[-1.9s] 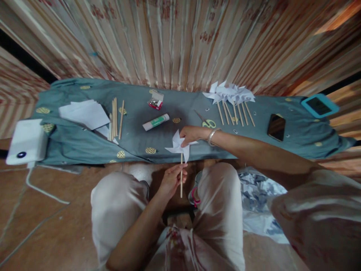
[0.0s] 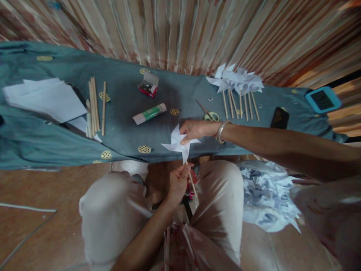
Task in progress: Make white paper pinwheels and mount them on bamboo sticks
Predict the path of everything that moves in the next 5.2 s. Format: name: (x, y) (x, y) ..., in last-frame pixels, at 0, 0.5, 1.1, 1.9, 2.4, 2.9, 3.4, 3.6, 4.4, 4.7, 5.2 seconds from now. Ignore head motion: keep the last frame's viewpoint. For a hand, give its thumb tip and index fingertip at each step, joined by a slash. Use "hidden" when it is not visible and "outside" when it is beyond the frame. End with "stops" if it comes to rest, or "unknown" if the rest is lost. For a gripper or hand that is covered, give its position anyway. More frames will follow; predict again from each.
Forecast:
white paper pinwheel on a bamboo stick: (183, 149) (182, 149) (180, 149) (180, 145) (187, 133) (194, 112) (192, 109) (192, 108) (191, 107) (192, 110) (194, 113)
left hand: (193, 164)/(194, 166) (188, 165)/(190, 169) (183, 165)/(185, 169) (185, 161)/(186, 165) (194, 153)/(192, 156) (204, 131)/(196, 137) (202, 127)/(195, 133) (201, 126)/(195, 133) (200, 124)/(195, 130) (200, 127)/(197, 133) (200, 130)/(199, 136)
right hand: (181, 146)/(183, 145) (179, 148)/(182, 145) (180, 147)/(183, 145) (182, 130)/(187, 136) (203, 113)/(197, 117) (209, 105)/(205, 113) (204, 106)/(203, 118) (201, 108)/(202, 119) (200, 110)/(199, 124) (223, 98)/(221, 101) (215, 101)/(208, 106)

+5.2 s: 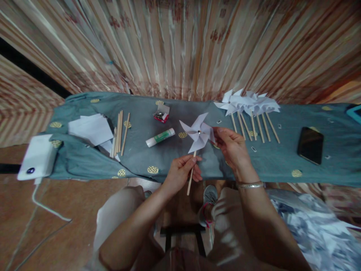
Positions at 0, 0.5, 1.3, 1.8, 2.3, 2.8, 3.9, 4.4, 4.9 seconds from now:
white paper pinwheel on a bamboo stick: (197, 139) (195, 137) (192, 133) (192, 132) (193, 132) (194, 133) (200, 134) (203, 133) (204, 135)
left hand: (202, 156)/(203, 161) (198, 152)/(200, 157) (196, 146)/(196, 151) (198, 145)/(196, 151) (198, 145)/(195, 156) (199, 147)/(198, 153) (206, 150)/(202, 155) (209, 150)/(205, 155) (212, 152)/(206, 154)
right hand: (217, 129)/(213, 132) (209, 132)/(209, 134) (205, 132)/(204, 137) (201, 136)/(200, 140) (197, 137)/(198, 144) (209, 132)/(208, 142) (211, 132)/(211, 140) (210, 135)/(210, 143) (209, 136)/(209, 143)

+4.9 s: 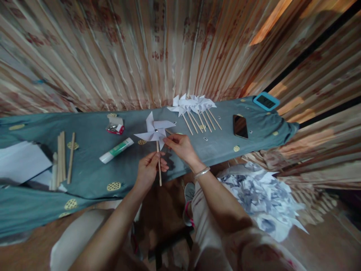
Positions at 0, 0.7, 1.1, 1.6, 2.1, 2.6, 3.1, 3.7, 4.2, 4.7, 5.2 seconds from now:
left hand: (165, 151)/(164, 155) (162, 153)/(163, 156) (162, 153)/(162, 156) (164, 158)/(166, 161) (163, 159)/(165, 163) (162, 158)/(164, 162) (161, 157)/(163, 160) stops
right hand: (161, 138)/(165, 144) (154, 142)/(160, 147) (168, 129)/(172, 141) (174, 124)/(176, 131) (166, 129)/(170, 136) (163, 132)/(168, 137) (162, 133)/(166, 138) (158, 137)/(164, 141) (154, 139)/(161, 145) (152, 141)/(158, 147) (152, 144)/(156, 153)

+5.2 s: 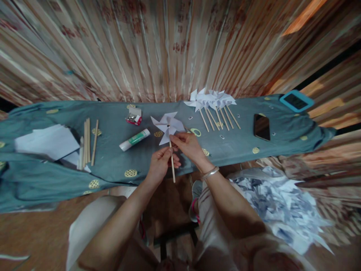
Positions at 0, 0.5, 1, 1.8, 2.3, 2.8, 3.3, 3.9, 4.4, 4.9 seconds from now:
white paper pinwheel on a bamboo stick: (169, 133) (160, 127) (155, 123) (157, 122) (182, 107) (197, 103) (195, 106) stops
left hand: (177, 147)/(176, 151) (169, 140)/(169, 146) (162, 136)/(166, 139) (161, 138)/(165, 140) (163, 141)/(165, 142) (162, 144)/(165, 146) (161, 145)/(165, 147) (161, 145)/(165, 147) (159, 144)/(162, 146) (159, 143)/(161, 145)
right hand: (169, 136)/(172, 145) (167, 143)/(170, 149) (161, 156)/(165, 161) (162, 156)/(162, 160) (183, 137)/(183, 141) (201, 127)/(203, 129) (200, 128)/(204, 131) (203, 124)/(206, 128) (213, 121)/(216, 124) (214, 120)/(216, 124)

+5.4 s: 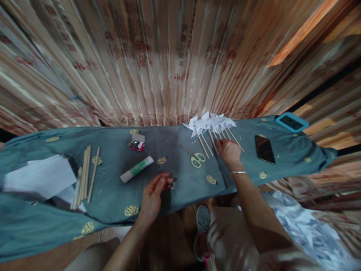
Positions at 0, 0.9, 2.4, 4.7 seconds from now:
left hand: (167, 176)/(168, 174) (167, 176)/(168, 174) (168, 179)/(169, 176) (57, 191)/(63, 181)
right hand: (216, 142)/(220, 145) (207, 145)/(209, 149) (206, 147)/(209, 149) (179, 163)/(180, 165)

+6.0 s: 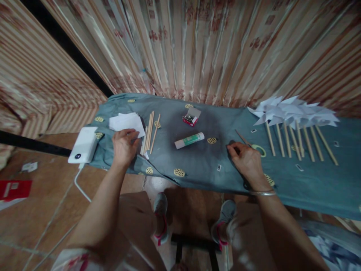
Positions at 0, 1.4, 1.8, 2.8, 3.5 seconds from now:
white square paper sheet: (130, 125) (131, 125) (130, 125) hidden (235, 174)
left hand: (138, 138)/(140, 134) (140, 137)/(133, 129) (137, 135)/(131, 128) unknown
right hand: (229, 147)/(229, 149) (229, 146)/(229, 149) (229, 146)/(229, 149) (230, 146)/(228, 149) (234, 158)/(226, 145)

